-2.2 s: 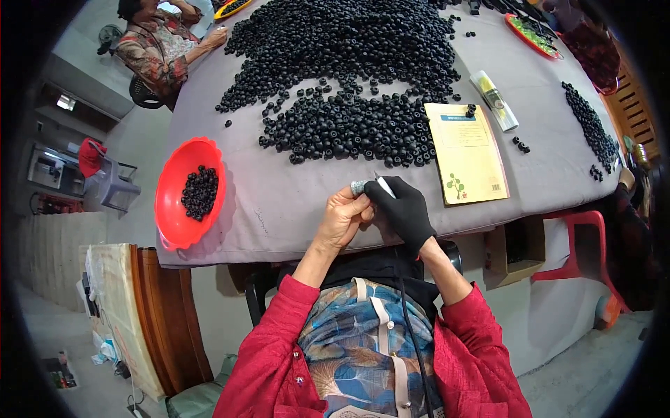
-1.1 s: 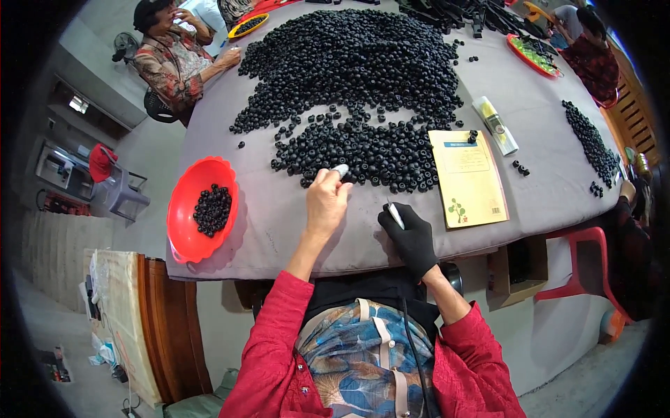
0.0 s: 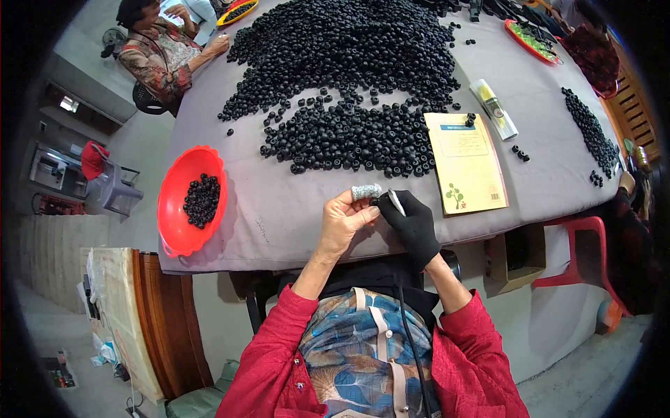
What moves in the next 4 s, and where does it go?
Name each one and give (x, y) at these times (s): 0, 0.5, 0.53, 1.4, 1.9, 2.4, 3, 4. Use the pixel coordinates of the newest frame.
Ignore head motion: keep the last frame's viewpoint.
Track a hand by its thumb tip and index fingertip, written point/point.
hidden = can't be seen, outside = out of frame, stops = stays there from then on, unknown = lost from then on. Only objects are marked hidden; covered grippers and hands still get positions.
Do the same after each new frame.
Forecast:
small white-handled trimming knife: (396, 202) (398, 202) (398, 202) (374, 205) (370, 207) (368, 208) (366, 209) (382, 193)
black plastic bead: (374, 202) (370, 201) (369, 201) (363, 199) stops
left hand: (377, 209)/(378, 192) (380, 212)/(377, 191) (378, 211)/(376, 191) (361, 203)/(367, 200) (362, 203)/(368, 197) (360, 203)/(368, 199) stops
right hand: (383, 204)/(383, 197) (386, 205)/(383, 201) (385, 206)/(383, 201) (381, 213)/(377, 204) (374, 218)/(372, 201) (373, 217)/(371, 202) (372, 217)/(370, 204) (385, 201)/(380, 195)

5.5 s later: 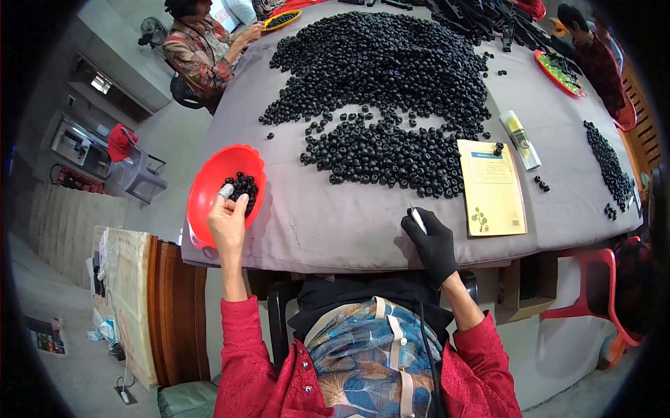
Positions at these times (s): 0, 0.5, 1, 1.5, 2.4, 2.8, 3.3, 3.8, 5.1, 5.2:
small white-handled trimming knife: (417, 218) (416, 221) (414, 222) (420, 218) (404, 222) (399, 224) stops
black plastic bead: hidden hidden (335, 186) (354, 196) (394, 217) stops
left hand: (244, 195)/(240, 189) (338, 184)/(332, 175) (340, 190)/(337, 183) (403, 225)/(409, 222) (390, 220)/(396, 217) stops
right hand: (404, 229)/(411, 212) (403, 229)/(411, 214) (399, 241)/(403, 223) (410, 221)/(412, 211) (406, 231)/(404, 219) (402, 234)/(400, 220) stops

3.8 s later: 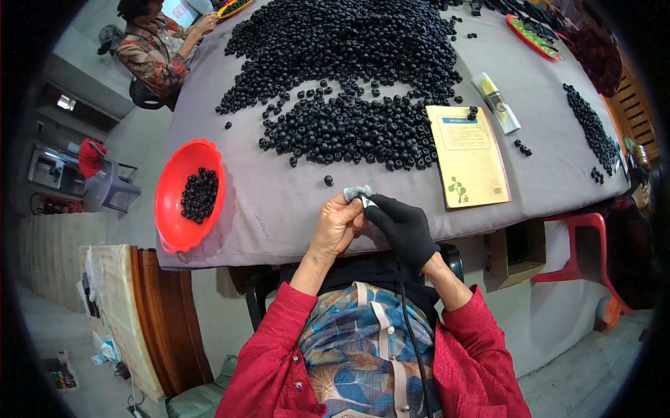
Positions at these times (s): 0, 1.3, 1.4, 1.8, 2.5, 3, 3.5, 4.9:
small white-handled trimming knife: (367, 203) (367, 205) (367, 205) (367, 205) (367, 204) (369, 200) (375, 199) (379, 195)
black plastic bead: (329, 181) (329, 181) (329, 181) (329, 181) (329, 181) (329, 181) (329, 181) (356, 188)
left hand: (358, 198)/(365, 194) (357, 200)/(364, 197) (356, 201)/(363, 197) (356, 202)/(364, 195) (357, 201)/(364, 195) (359, 200)/(365, 197) (250, 197)/(250, 190) (356, 192)/(361, 190)

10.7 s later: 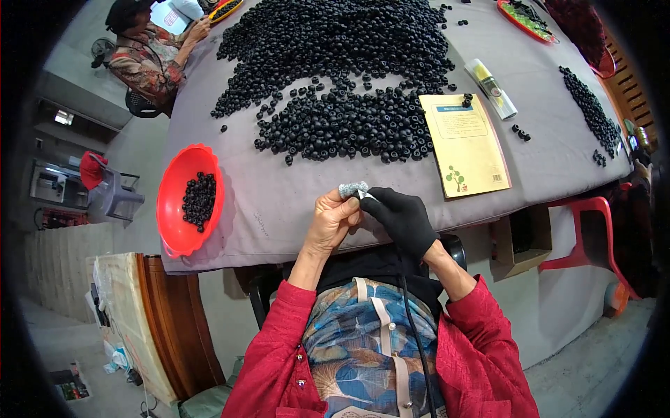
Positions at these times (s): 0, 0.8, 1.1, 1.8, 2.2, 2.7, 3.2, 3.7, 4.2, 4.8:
black plastic bead: (289, 160) (289, 160) (289, 160) (361, 185) (362, 189) (356, 187) (358, 192) stops
left hand: (356, 200)/(362, 189) (195, 200)/(192, 199) (285, 171)/(277, 165) (353, 185)/(362, 184) (365, 191)/(372, 185) (353, 190)/(360, 186) (355, 192)/(363, 192) stops

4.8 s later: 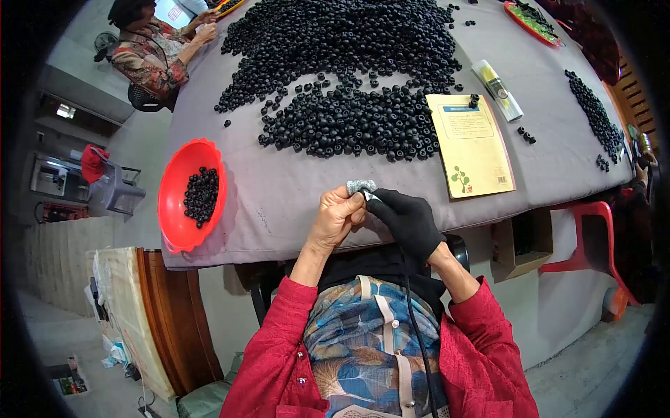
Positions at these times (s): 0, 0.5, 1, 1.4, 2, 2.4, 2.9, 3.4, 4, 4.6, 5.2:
black plastic bead: (363, 191) (363, 191) (363, 190) (363, 192) (346, 194) (193, 203) hidden hidden hidden hidden hidden
black plastic bead: hidden hidden hidden hidden hidden hidden hidden (315, 146) (366, 186) stops
left hand: (361, 193)/(370, 191) (363, 194)/(372, 191) (360, 193)/(369, 188) (360, 196)/(369, 189) (341, 198)/(348, 185) (205, 199)/(202, 191) (320, 160)/(312, 150) (323, 151)/(314, 141) (367, 190)/(372, 185) stops

